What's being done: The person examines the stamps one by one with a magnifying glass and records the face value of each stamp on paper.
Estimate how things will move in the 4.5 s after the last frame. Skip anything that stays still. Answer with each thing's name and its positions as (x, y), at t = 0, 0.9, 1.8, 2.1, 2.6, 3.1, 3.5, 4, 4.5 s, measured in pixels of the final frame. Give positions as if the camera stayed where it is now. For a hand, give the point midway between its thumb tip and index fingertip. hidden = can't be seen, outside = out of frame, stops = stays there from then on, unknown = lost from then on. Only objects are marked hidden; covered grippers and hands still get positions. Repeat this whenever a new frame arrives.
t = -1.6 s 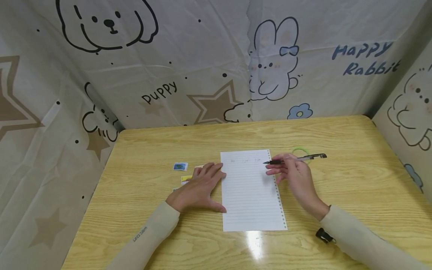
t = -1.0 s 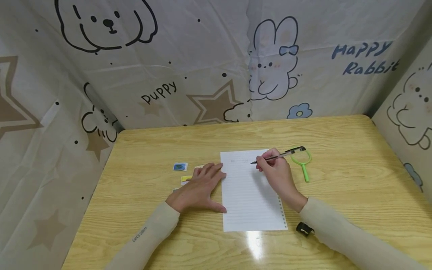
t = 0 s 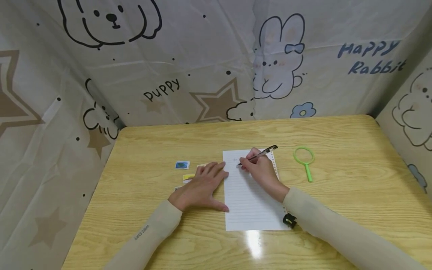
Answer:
black pen: (257, 156) (256, 156) (258, 156) (259, 155) (259, 152) (259, 155) (259, 156) (261, 156) (272, 162)
right hand: (242, 160) (242, 161) (243, 160) (244, 160) (244, 156) (247, 151) (249, 153) (257, 151) (265, 159)

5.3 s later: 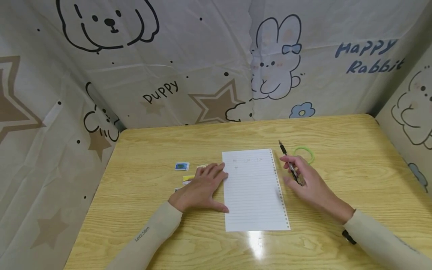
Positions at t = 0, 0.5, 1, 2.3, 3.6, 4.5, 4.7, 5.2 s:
black pen: (290, 163) (293, 164) (291, 173) (287, 175) stops
green magnifying glass: (304, 158) (304, 158) (304, 158) (304, 158) (306, 163) (305, 163) (304, 162) (293, 155)
right hand: (280, 166) (281, 169) (280, 177) (292, 170) (304, 170) (305, 170) (304, 168) (294, 161)

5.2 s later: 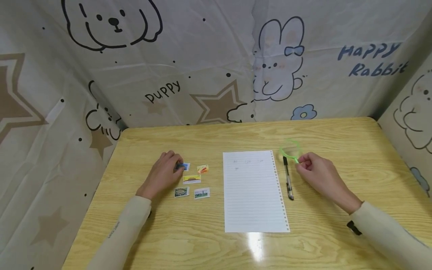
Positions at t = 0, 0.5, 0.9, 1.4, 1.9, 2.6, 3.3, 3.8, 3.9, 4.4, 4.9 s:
green magnifying glass: (294, 156) (272, 146) (250, 145) (226, 151) (210, 156) (197, 164) (195, 169) (197, 167) (200, 165) (214, 154) (228, 148)
right hand: (295, 163) (274, 154) (253, 154) (231, 159) (216, 163) (205, 170) (204, 174) (206, 172) (207, 171) (219, 161) (231, 157)

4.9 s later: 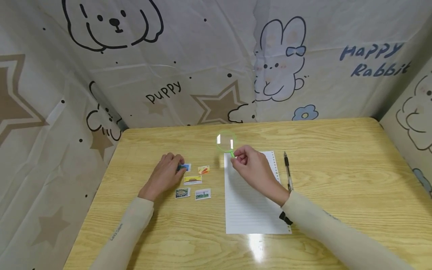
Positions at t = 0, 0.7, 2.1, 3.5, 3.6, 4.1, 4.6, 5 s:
green magnifying glass: (229, 149) (256, 151) (304, 165) (309, 170) (310, 170) (306, 167) stops
left hand: (185, 166) (185, 166) (206, 176) (228, 195) stops
right hand: (232, 158) (256, 161) (300, 172) (307, 178) (307, 176) (294, 170) (286, 172) (286, 170)

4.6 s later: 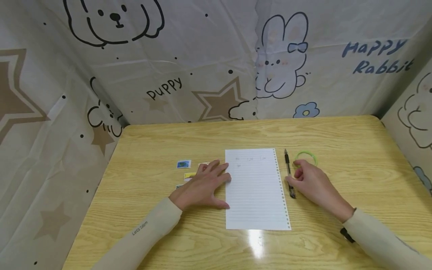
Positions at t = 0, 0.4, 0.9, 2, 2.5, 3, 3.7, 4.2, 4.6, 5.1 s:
black pen: (290, 173) (289, 173) (291, 169) (304, 158) (304, 163) (286, 158) (266, 157) stops
right hand: (287, 169) (287, 168) (286, 160) (291, 158) (282, 158) (267, 157) (255, 159) stops

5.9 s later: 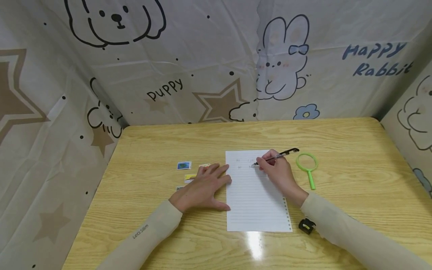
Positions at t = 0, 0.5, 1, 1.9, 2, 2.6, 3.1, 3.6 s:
black pen: (275, 157) (275, 156) (284, 160) (296, 167) (296, 167) (293, 168) (292, 172) (291, 173)
right hand: (258, 159) (261, 153) (270, 155) (281, 167) (281, 168) (283, 174) stops

